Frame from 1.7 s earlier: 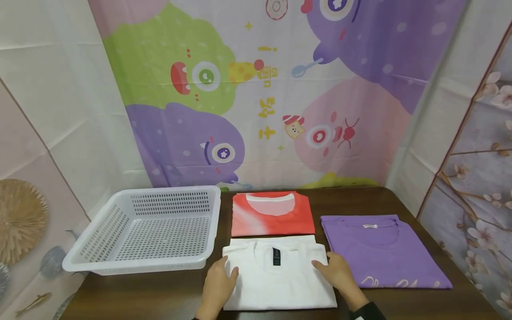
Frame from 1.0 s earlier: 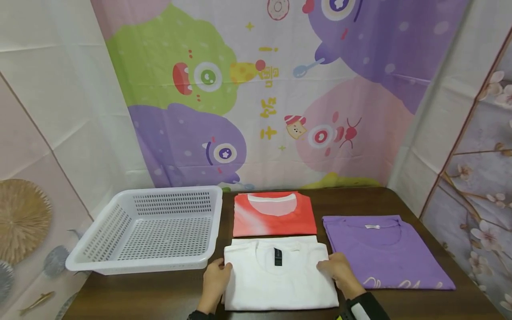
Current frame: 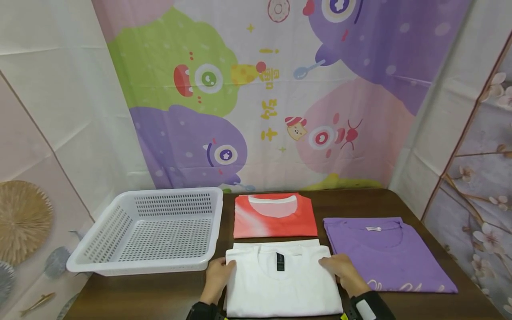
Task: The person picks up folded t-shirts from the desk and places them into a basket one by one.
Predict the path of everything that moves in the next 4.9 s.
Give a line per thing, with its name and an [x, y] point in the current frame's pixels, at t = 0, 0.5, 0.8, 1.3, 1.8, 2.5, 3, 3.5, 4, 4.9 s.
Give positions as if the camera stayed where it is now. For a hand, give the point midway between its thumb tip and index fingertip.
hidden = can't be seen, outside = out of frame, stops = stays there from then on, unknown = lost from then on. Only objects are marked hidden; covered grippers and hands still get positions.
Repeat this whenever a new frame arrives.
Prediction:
white folded t-shirt: [282, 279] [282, 279] [282, 278] [282, 275] [282, 272] [276, 268] [269, 264] [250, 255] [224, 245] [172, 225]
left hand: [230, 257] [235, 256] [235, 254] [236, 248] [236, 248] [228, 246] [219, 243] [199, 236] [171, 228] [118, 210]
right hand: [317, 259] [314, 257] [313, 255] [312, 248] [312, 246] [309, 245] [305, 241] [290, 235] [269, 228] [231, 214]

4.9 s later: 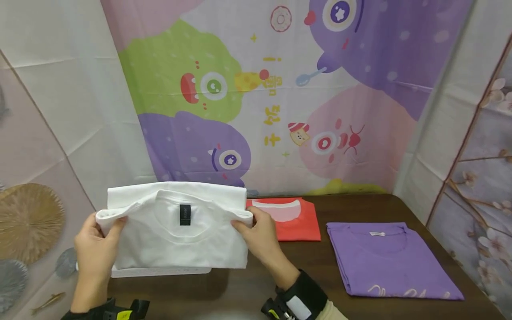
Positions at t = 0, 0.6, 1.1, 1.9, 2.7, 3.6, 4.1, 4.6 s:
white folded t-shirt: [178, 227] [157, 219] [148, 220] [144, 235] [144, 240] [149, 237] [157, 236] [167, 238]
left hand: [126, 212] [103, 203] [95, 210] [96, 231] [99, 242] [119, 245] [125, 240] [138, 232]
right hand: [235, 216] [212, 211] [203, 214] [197, 233] [194, 238] [191, 243] [194, 236] [198, 230]

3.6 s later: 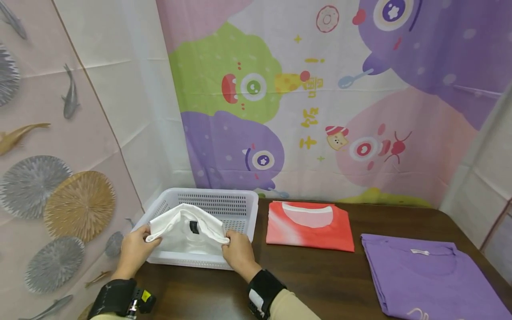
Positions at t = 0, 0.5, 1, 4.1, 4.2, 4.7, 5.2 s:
white folded t-shirt: [188, 230] [194, 229] [203, 233] stops
left hand: [159, 234] [165, 229] [175, 224] unknown
right hand: [224, 239] [227, 232] [232, 227] [213, 241] [213, 240] [260, 222] [332, 235]

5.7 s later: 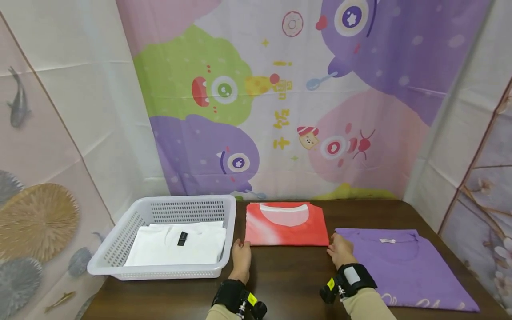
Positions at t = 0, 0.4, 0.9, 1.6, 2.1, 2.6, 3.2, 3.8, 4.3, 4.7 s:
red folded t-shirt: [286, 224] [286, 224] [287, 224] [287, 227] [287, 235] [289, 249] [291, 260] [292, 271] [293, 291] [294, 292]
left hand: [242, 236] [242, 232] [248, 231] [244, 239] [245, 247] [246, 264] [244, 262] [243, 272] [242, 293] [243, 284]
right hand: [328, 235] [322, 235] [320, 237] [321, 241] [324, 249] [326, 262] [325, 265] [327, 277] [331, 302] [327, 285]

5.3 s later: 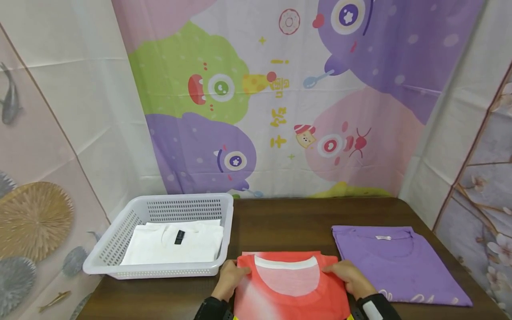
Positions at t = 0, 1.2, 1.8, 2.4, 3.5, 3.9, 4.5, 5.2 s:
red folded t-shirt: [290, 289] [290, 286] [292, 284] [287, 279] [260, 268] [242, 260] [216, 251] [181, 241]
left hand: [244, 263] [249, 256] [247, 257] [239, 258] [204, 243] [185, 236] [158, 227] [126, 222]
right hand: [318, 266] [317, 261] [320, 260] [318, 259] [297, 245] [281, 238] [257, 230] [228, 221]

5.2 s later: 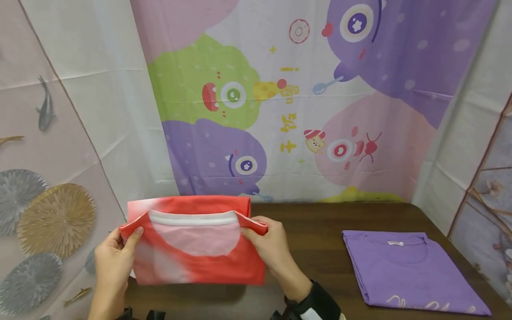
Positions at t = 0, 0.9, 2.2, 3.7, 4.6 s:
red folded t-shirt: [196, 241] [174, 230] [173, 231] [174, 241] [189, 238]
left hand: [145, 222] [125, 212] [129, 219] [137, 240] [150, 236]
right hand: [241, 222] [221, 216] [214, 217] [212, 237] [232, 223]

